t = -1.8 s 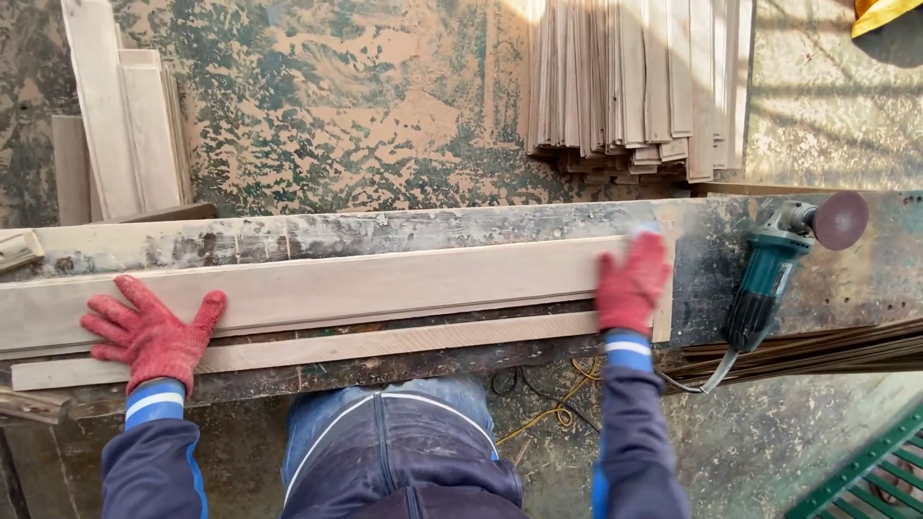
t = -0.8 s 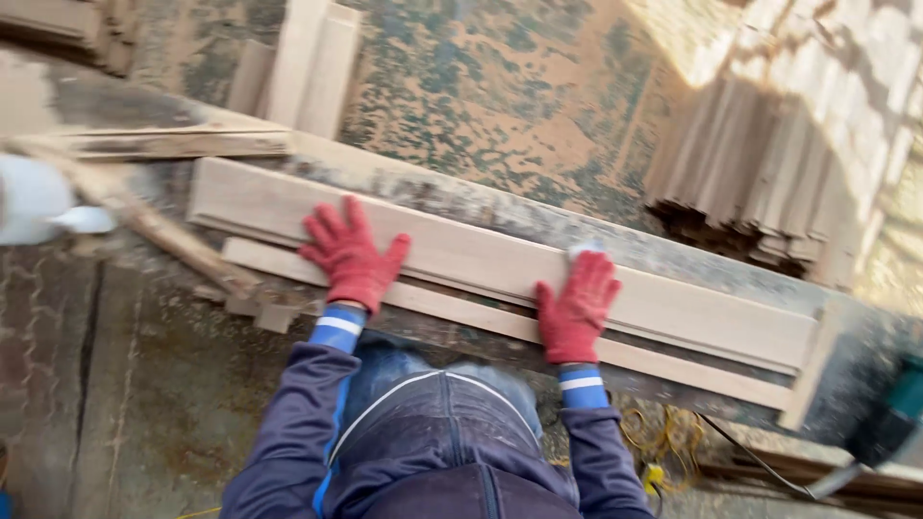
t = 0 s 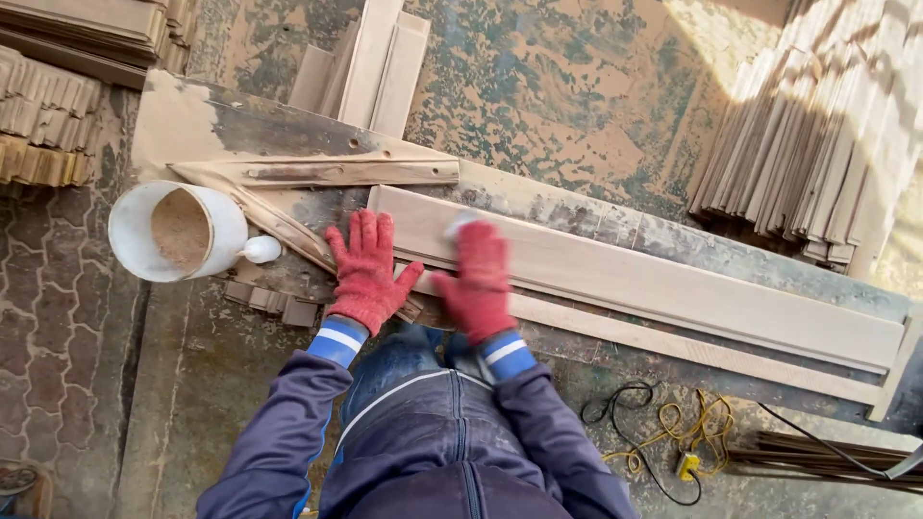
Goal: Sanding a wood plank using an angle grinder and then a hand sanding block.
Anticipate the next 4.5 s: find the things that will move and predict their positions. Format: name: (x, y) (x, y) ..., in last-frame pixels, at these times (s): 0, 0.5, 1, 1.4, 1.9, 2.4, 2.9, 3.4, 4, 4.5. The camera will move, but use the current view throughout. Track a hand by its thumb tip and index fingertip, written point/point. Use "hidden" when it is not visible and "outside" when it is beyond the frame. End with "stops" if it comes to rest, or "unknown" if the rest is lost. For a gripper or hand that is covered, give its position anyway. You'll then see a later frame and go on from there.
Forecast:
small grey folded sandpaper pad: (464, 229) (612, 251) (631, 273) (608, 267) (599, 288) (598, 282) (554, 270) (523, 262) (602, 284) (506, 261)
left hand: (424, 269)/(386, 219) (401, 250)/(391, 217) stops
right hand: (442, 278)/(478, 228) (569, 270)/(614, 246) (569, 288)/(612, 266) (561, 288)/(588, 263) (554, 303)/(595, 281) (554, 298)/(580, 278) (511, 293)/(535, 272) (490, 289)/(507, 269) (591, 298)/(603, 287) (493, 271)/(496, 279)

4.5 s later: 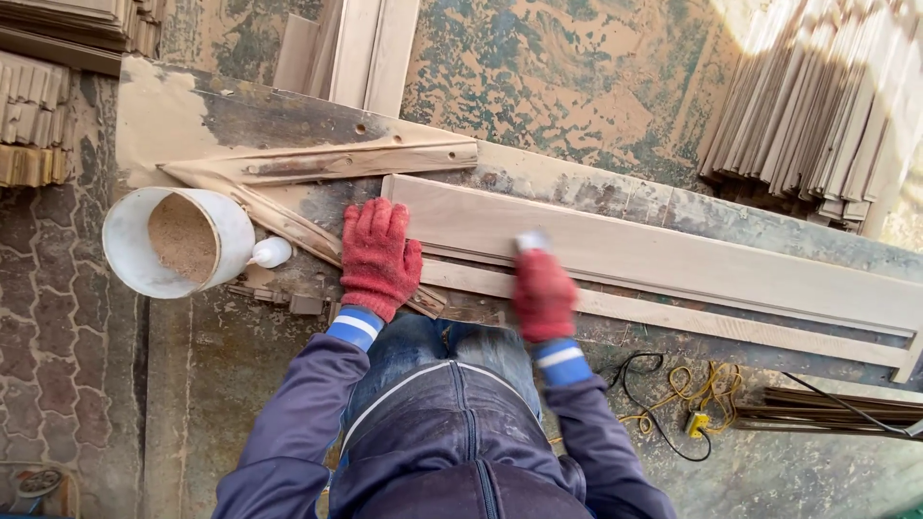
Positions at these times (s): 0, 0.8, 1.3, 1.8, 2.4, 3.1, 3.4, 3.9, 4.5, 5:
small grey folded sandpaper pad: (532, 245) (479, 238) (457, 227) (590, 223) (556, 191) (462, 208) (665, 249) (621, 255) (748, 281) (689, 277)
left hand: (414, 240)/(404, 201) (413, 237)/(401, 198) (413, 237)/(402, 199) (412, 237)/(401, 198) (409, 236)/(398, 197) (407, 237)/(397, 198) (408, 238)/(400, 197) (407, 236)/(398, 197) (440, 236)/(421, 199) (541, 236)/(511, 201)
right hand: (519, 256)/(522, 265) (479, 252)/(477, 259) (490, 240)/(487, 251) (580, 235)/(581, 241) (550, 203)/(549, 209) (469, 226)/(476, 225) (633, 243)/(635, 263) (593, 258)/(597, 274) (722, 277)/(720, 291) (671, 288)/(680, 293)

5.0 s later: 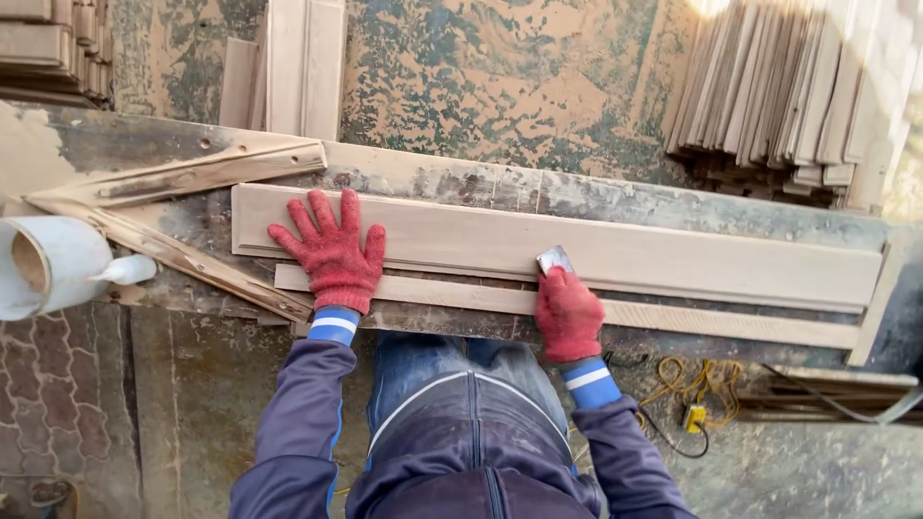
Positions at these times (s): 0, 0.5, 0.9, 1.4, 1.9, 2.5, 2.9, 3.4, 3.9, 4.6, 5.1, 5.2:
small grey folded sandpaper pad: (555, 262) (552, 262) (647, 260) (606, 221) (523, 233) (574, 239) (506, 254) (506, 247) (584, 248) (578, 267) (563, 253) (611, 262)
right hand: (537, 276)/(547, 281) (534, 279)/(541, 286) (626, 266)/(630, 281) (592, 245)/(594, 243) (527, 248)/(535, 250) (566, 256)/(566, 260) (515, 266)/(518, 270) (523, 261)/(519, 259) (582, 256)/(576, 255) (586, 281)/(578, 261) (559, 264)/(558, 257) (599, 273)/(603, 263)

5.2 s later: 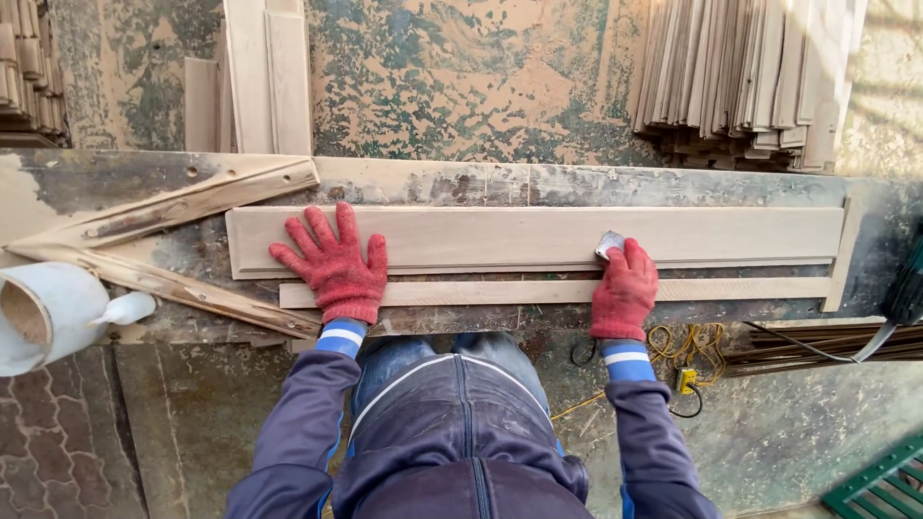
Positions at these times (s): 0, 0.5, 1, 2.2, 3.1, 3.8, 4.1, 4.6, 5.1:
small grey folded sandpaper pad: (611, 247) (579, 246) (598, 243) (604, 225) (694, 233) (775, 243) (649, 262) (639, 257) (600, 260)
left hand: (381, 240)/(340, 210) (378, 239)/(340, 208) (379, 240)/(343, 210) (382, 243)/(342, 212) (460, 265)/(417, 244) (458, 267)/(414, 245) (463, 267)/(420, 247) stops
right hand: (601, 258)/(603, 249) (556, 257)/(560, 252) (572, 250)/(581, 247) (602, 232)/(605, 238) (688, 248)/(694, 230) (749, 252)/(752, 249) (657, 273)/(659, 263) (642, 268)/(646, 253) (612, 268)/(619, 250)

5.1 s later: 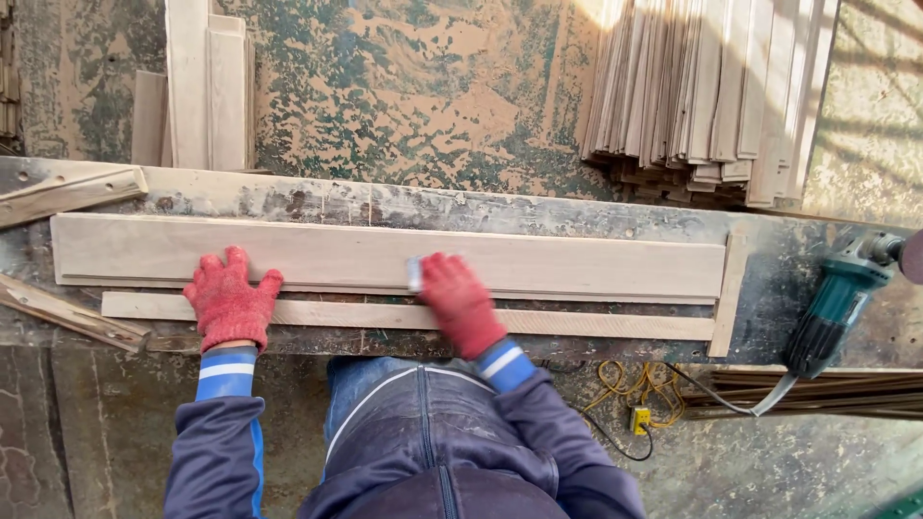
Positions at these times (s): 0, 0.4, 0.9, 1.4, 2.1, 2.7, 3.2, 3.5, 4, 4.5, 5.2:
small grey folded sandpaper pad: (417, 274) (554, 258) (469, 273) (449, 275) (450, 279) (546, 269) (542, 263) (725, 252) (320, 231) (143, 212) (111, 192)
left hand: (279, 273)/(235, 254) (275, 268)/(232, 249) (279, 267)/(236, 248) (283, 267)/(239, 248) (287, 268)/(248, 247) (284, 268)/(251, 251) (282, 271)/(247, 250) (277, 279)/(250, 264) (252, 272)/(231, 257) (177, 253)/(151, 246) (137, 253)/(116, 247)
right hand: (433, 283)/(437, 264) (563, 261)/(557, 269) (473, 287)/(479, 273) (454, 290)/(453, 275) (460, 288)/(456, 279) (541, 284)/(542, 277) (541, 270)/(542, 271) (705, 260)/(705, 277) (339, 282)/(311, 249) (161, 274)/(152, 232) (131, 265)/(125, 212)

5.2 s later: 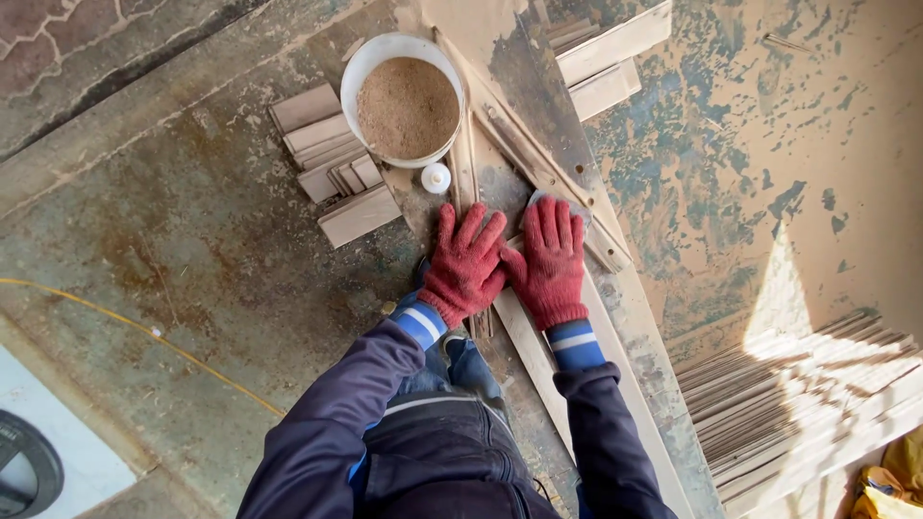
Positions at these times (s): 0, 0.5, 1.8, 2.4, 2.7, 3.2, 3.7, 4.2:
small grey folded sandpaper pad: (557, 211) hidden (567, 319) (556, 302) (587, 340) (545, 221) (553, 260) (542, 296)
left hand: (505, 257)/(501, 237) (501, 256)/(501, 240) (499, 253)/(500, 237) (496, 243)/(499, 227) (492, 248)/(496, 234) (484, 248)/(493, 234) stops
right hand: (498, 266)/(530, 214) (504, 330)/(525, 281) (524, 352)/(543, 311) (500, 322)/(528, 289) (543, 346)/(570, 326) (486, 231)/(529, 208) (506, 262)/(552, 249) (514, 300)/(545, 287)

